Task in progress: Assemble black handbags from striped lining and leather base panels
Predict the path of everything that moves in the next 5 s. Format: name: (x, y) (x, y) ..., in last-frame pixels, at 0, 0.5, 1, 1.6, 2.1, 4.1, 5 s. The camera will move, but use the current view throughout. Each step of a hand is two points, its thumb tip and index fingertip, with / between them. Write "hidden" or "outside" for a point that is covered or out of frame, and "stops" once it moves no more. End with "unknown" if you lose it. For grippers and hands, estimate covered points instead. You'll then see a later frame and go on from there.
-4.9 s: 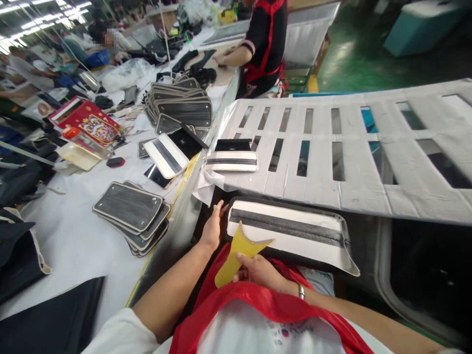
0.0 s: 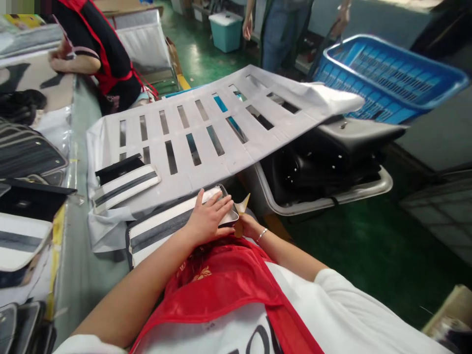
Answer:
yellow plastic shaping tool: hidden hidden (240, 204) (251, 220) (249, 215) (240, 235) (225, 156)
left hand: (233, 228)/(234, 202) (233, 224)/(237, 198) (232, 224)/(235, 198) (228, 226)/(225, 199) (227, 224)/(224, 198) (250, 197)/(247, 182) (204, 196)/(206, 189)

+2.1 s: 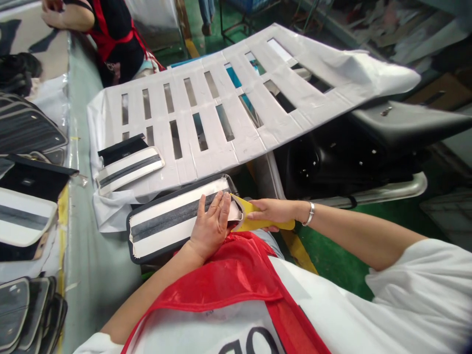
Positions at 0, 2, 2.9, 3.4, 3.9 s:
yellow plastic shaping tool: (258, 215) (246, 238) (236, 146) (225, 149) hidden
black handbag with striped bottom lining: (179, 222) (179, 223) (178, 223) (189, 220) (185, 224)
left hand: (232, 221)/(231, 196) (261, 195)/(259, 176) (209, 190)/(211, 181) (222, 180)/(224, 183) (189, 180)/(196, 164)
right hand: (245, 218)/(250, 221) (235, 237)/(236, 240) (220, 149)/(225, 156) (209, 158)/(214, 166) unknown

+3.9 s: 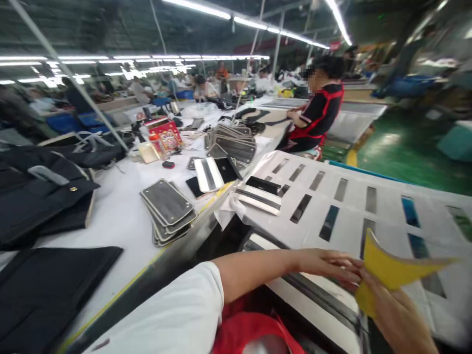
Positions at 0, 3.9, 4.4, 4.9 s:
black handbag with striped bottom lining: (302, 295) (275, 300) (272, 293) (260, 283)
black leather base panel with metal feet: (167, 202) (269, 271) (270, 272) (270, 278)

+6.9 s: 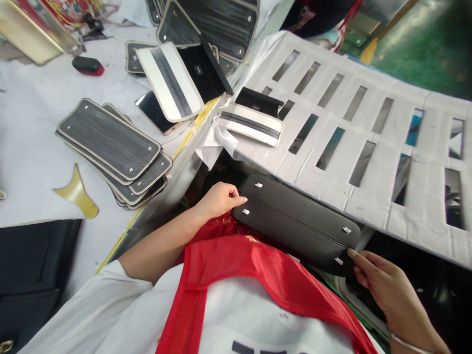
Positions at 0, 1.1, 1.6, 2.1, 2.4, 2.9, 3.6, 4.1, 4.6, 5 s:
black handbag with striped bottom lining: (284, 241) (291, 228) (290, 227) (295, 231) (305, 232) (321, 233) (324, 235) (314, 240) stops
black leather base panel with metal feet: (296, 222) (302, 223) (300, 220) (303, 227) (311, 230) (326, 233) (329, 236) (321, 240) stops
left hand: (247, 199)/(236, 205) (253, 192)/(242, 199) (266, 191)/(263, 178) (317, 214)/(315, 205) (342, 223)/(339, 216) (372, 232)/(366, 231) (371, 234)/(359, 230) (372, 238)/(356, 230) (371, 238)/(359, 232) (372, 239)/(361, 233)
right hand: (346, 249)/(355, 267) (353, 245)/(358, 265) (361, 247)/(366, 265) (361, 251)/(358, 268) (364, 254)/(361, 269) (366, 255)/(367, 271) (368, 257)/(363, 270) (351, 289)/(344, 297) (366, 274)/(355, 287) (360, 274)/(353, 285)

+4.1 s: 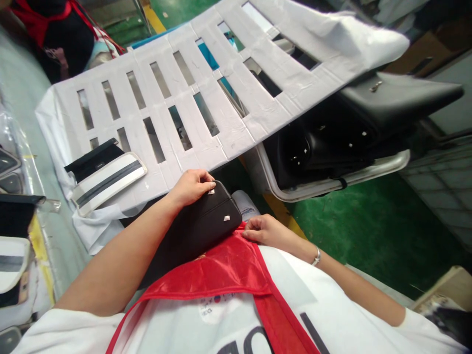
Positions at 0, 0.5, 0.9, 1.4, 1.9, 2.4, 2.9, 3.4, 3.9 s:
black handbag with striped bottom lining: (184, 238) (183, 240) (182, 242) (183, 236) (183, 239) (181, 239) (175, 239) (174, 237) (172, 242)
black leather base panel with metal feet: (192, 229) (190, 231) (189, 233) (190, 228) (190, 231) (186, 230) (181, 229) (179, 226) (176, 230)
left hand: (216, 185)/(213, 186) (215, 187)/(212, 187) (215, 187)/(213, 187) (216, 185)/(214, 184) (220, 187)/(221, 180) (207, 192)/(214, 187) (197, 209)/(205, 186) (179, 207)/(176, 202) (178, 206)/(174, 206)
right hand: (240, 232)/(249, 236) (234, 213)/(243, 225) (234, 215)/(242, 225) (236, 214)/(245, 223) (234, 214)/(248, 223) (214, 186)/(225, 186) (209, 188)/(223, 185) (210, 181)/(221, 184) (211, 181)/(223, 185)

